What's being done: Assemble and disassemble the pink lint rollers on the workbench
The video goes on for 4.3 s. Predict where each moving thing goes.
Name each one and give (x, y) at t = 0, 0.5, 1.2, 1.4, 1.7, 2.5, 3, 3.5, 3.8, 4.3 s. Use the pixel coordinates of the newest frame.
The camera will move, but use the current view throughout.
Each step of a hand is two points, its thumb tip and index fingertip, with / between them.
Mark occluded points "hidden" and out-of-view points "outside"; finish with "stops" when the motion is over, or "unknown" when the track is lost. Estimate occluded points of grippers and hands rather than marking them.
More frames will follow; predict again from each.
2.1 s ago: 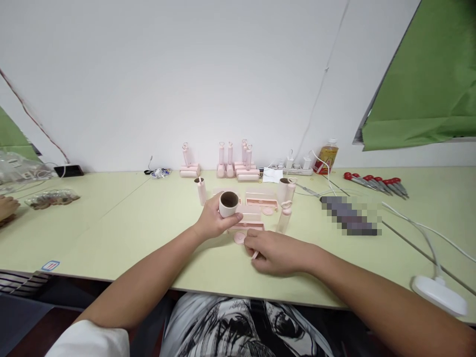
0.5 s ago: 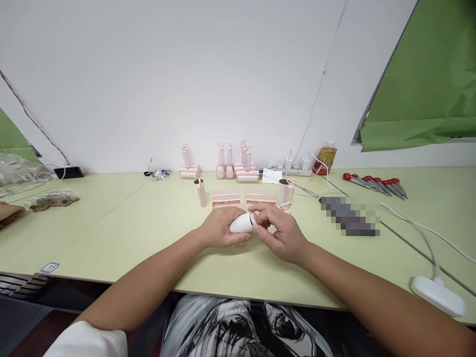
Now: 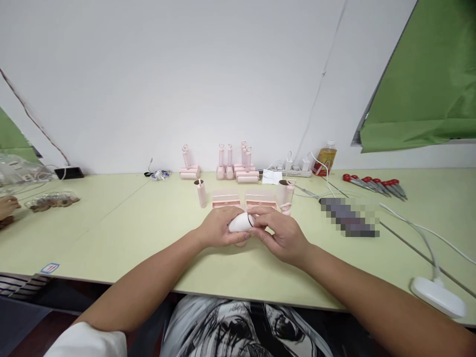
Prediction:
white adhesive roll: (239, 223) (240, 222) (239, 219) (238, 216) (237, 216) (233, 212) (236, 213) (223, 211) (228, 208) (225, 206)
pink round end cap: (251, 219) (254, 219) (251, 215) (249, 211) (247, 211) (241, 204) (244, 206) hidden hidden hidden
pink round end cap: (240, 244) (240, 244) (240, 244) (240, 244) (240, 244) (240, 244) (240, 244) (243, 250) (245, 253) (251, 252)
left hand: (249, 235)/(247, 223) (249, 235)/(247, 222) (249, 233)/(248, 219) (250, 229)/(249, 214) (249, 227)/(248, 215) (241, 219)/(242, 207) (241, 223)/(240, 195) (226, 198)/(217, 193) (219, 188)/(211, 197) (215, 187)/(212, 194)
right hand: (256, 230)/(254, 229) (251, 231)/(247, 210) (250, 231)/(247, 204) (251, 229)/(255, 196) (249, 235)/(247, 208) (250, 234)/(251, 197) (247, 237)/(244, 201) (247, 261)/(236, 251) (249, 262)/(241, 257) (256, 258)/(251, 257)

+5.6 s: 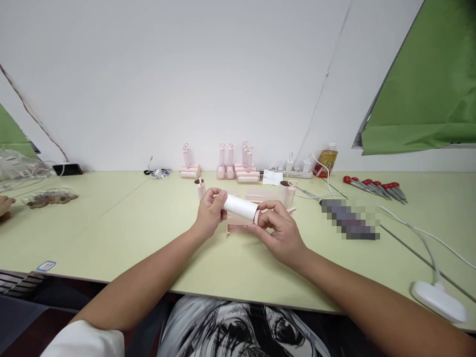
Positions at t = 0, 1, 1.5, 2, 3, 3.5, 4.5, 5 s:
white adhesive roll: (240, 207) (243, 219) (241, 210) (239, 210) (265, 218) (263, 220) (254, 224) (252, 222)
pink round end cap: hidden hidden hidden hidden (270, 241) (268, 243) (256, 245) (252, 244)
pink round end cap: (257, 217) (264, 214) (254, 201) (246, 190) (260, 194) (256, 196) (251, 200) hidden
pink lint roller housing: (243, 229) (243, 229) (243, 229) (243, 229) (247, 228) (242, 239) (236, 205) (239, 210)
left hand: (226, 191)/(224, 197) (241, 230)/(246, 221) (247, 227)/(247, 209) (245, 218)/(249, 207) (244, 229)/(243, 225) (238, 249)/(242, 242) (235, 215)/(238, 198) (243, 220)/(245, 200)
right hand: (253, 226)/(261, 231) (261, 227)/(264, 217) (259, 225)/(273, 188) (247, 239)/(256, 197) (259, 248)/(261, 204) (258, 253)/(259, 207) (247, 251)/(249, 211) (244, 249)/(249, 210)

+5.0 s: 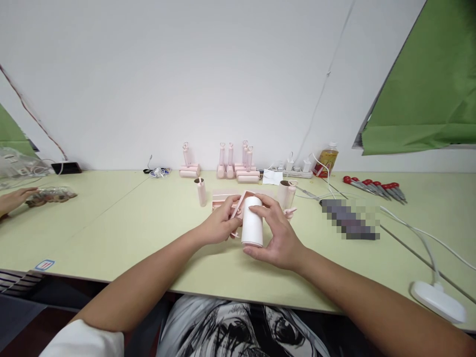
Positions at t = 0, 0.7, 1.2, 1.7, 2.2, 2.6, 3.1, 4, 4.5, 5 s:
white adhesive roll: (252, 221) (254, 219) (254, 218) (252, 216) (253, 225) (253, 225) (257, 225) (262, 213) (255, 218) (256, 222)
pink round end cap: (252, 244) (251, 239) (251, 240) (251, 239) (252, 243) (254, 246) (256, 250) (257, 231) (241, 232) (235, 220)
pink lint roller housing: (239, 209) (242, 210) (243, 209) (240, 209) (240, 208) (240, 207) (245, 224) (247, 222) (233, 227) (233, 215)
left hand: (243, 219)/(244, 199) (246, 223)/(247, 199) (247, 226)/(250, 199) (244, 223)/(245, 195) (240, 221)/(241, 190) (237, 222)/(240, 190) (253, 237)/(260, 208) (255, 233)/(244, 237) (243, 234)/(238, 240) (237, 217)/(236, 226)
right hand: (244, 248)/(248, 209) (244, 243)/(250, 205) (243, 243)/(251, 206) (246, 239)/(252, 206) (250, 243)/(252, 220) (251, 242)/(254, 222) (247, 253)/(250, 212) (249, 233)/(258, 201) (255, 240)/(256, 203) (254, 235)/(252, 210)

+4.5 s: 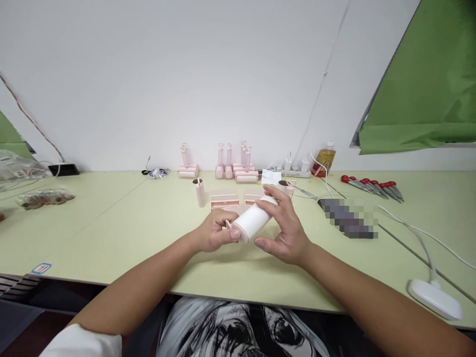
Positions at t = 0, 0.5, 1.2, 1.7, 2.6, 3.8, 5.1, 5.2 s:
white adhesive roll: (254, 218) (254, 223) (254, 217) (257, 215) (256, 212) (231, 229) (219, 219) (220, 220)
pink round end cap: (239, 233) (233, 221) (234, 214) (237, 212) (237, 206) hidden hidden hidden
pink lint roller housing: (232, 228) (231, 216) (232, 209) (233, 206) (233, 206) (240, 230) (228, 220) (229, 221)
left hand: (242, 235)/(237, 240) (235, 218)/(234, 227) (236, 214)/(235, 212) (239, 211)/(235, 209) (244, 217)/(241, 200) (242, 222)/(243, 213) (231, 202)/(229, 196) (232, 202)/(229, 197)
right hand: (254, 240)/(255, 204) (252, 235)/(250, 211) (251, 229)/(249, 207) (255, 224)/(253, 203) (252, 221)/(252, 202) (246, 230)/(242, 229) (275, 202)/(274, 206) (276, 198)/(276, 203)

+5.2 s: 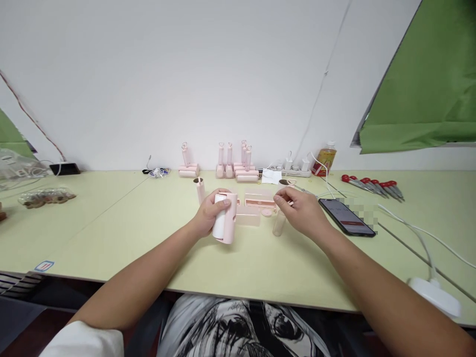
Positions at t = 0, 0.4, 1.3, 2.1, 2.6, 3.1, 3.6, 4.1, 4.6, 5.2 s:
white adhesive roll: (221, 218) (221, 218) (223, 218) (226, 234) (226, 235) (226, 237) hidden hidden hidden (226, 235)
pink lint roller housing: (230, 219) (230, 219) (232, 220) (225, 246) stops
clear tube handle: (279, 224) (279, 224) (268, 232) (259, 235) (262, 249) (252, 216) (249, 221) (249, 223) (251, 226) (251, 217)
pink handle insert with cap: (285, 204) (305, 194) (271, 223) (262, 227) (261, 244) (261, 215) (264, 219) (261, 223) (262, 227) (267, 225)
left hand: (232, 201)/(230, 195) (233, 201)/(231, 196) (237, 202)/(233, 196) (240, 233)/(238, 220) (252, 244)/(256, 231) (243, 222)/(238, 216) (247, 228)/(234, 225) (251, 232)/(237, 227) (255, 235)/(239, 229) (243, 237)/(235, 216)
right hand: (277, 197)/(276, 202) (295, 186)/(293, 187) (264, 234)/(277, 235) (252, 236)/(265, 237) (254, 238)/(259, 243) (263, 204)/(262, 212) (262, 205)/(259, 217) (259, 209)/(257, 221) (262, 212)/(259, 224) (259, 221)/(256, 222)

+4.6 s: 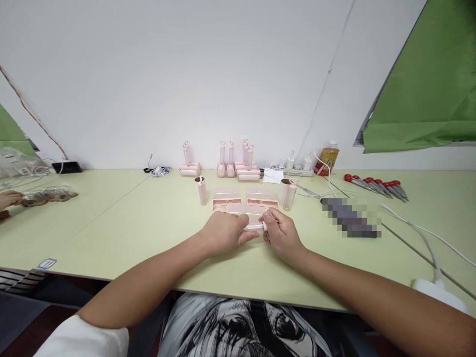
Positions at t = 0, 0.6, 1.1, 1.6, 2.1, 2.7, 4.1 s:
white adhesive roll: hidden (227, 234) (223, 220) (219, 209) (220, 208) (234, 220) (247, 209)
pink lint roller housing: (225, 245) (225, 244) (227, 231) (228, 212) (229, 212) (242, 228) (256, 215)
clear tube handle: (253, 225) (253, 216) (256, 207) (251, 213) (250, 216) (256, 232) (281, 240)
pink handle insert with cap: (263, 226) (268, 224) (270, 212) (268, 220) hidden hidden (294, 253)
left hand: (256, 234)/(240, 229) (244, 236)/(237, 215) (238, 224)/(234, 216) (233, 198)/(230, 198) (234, 198)/(230, 196) (251, 215)/(245, 208) (233, 198)/(233, 194)
right hand: (264, 212)/(261, 223) (260, 221)/(257, 221) (269, 219)/(265, 217) (259, 227)/(257, 220) (256, 228)/(249, 217) (252, 241)/(250, 238) (255, 228)/(266, 229)

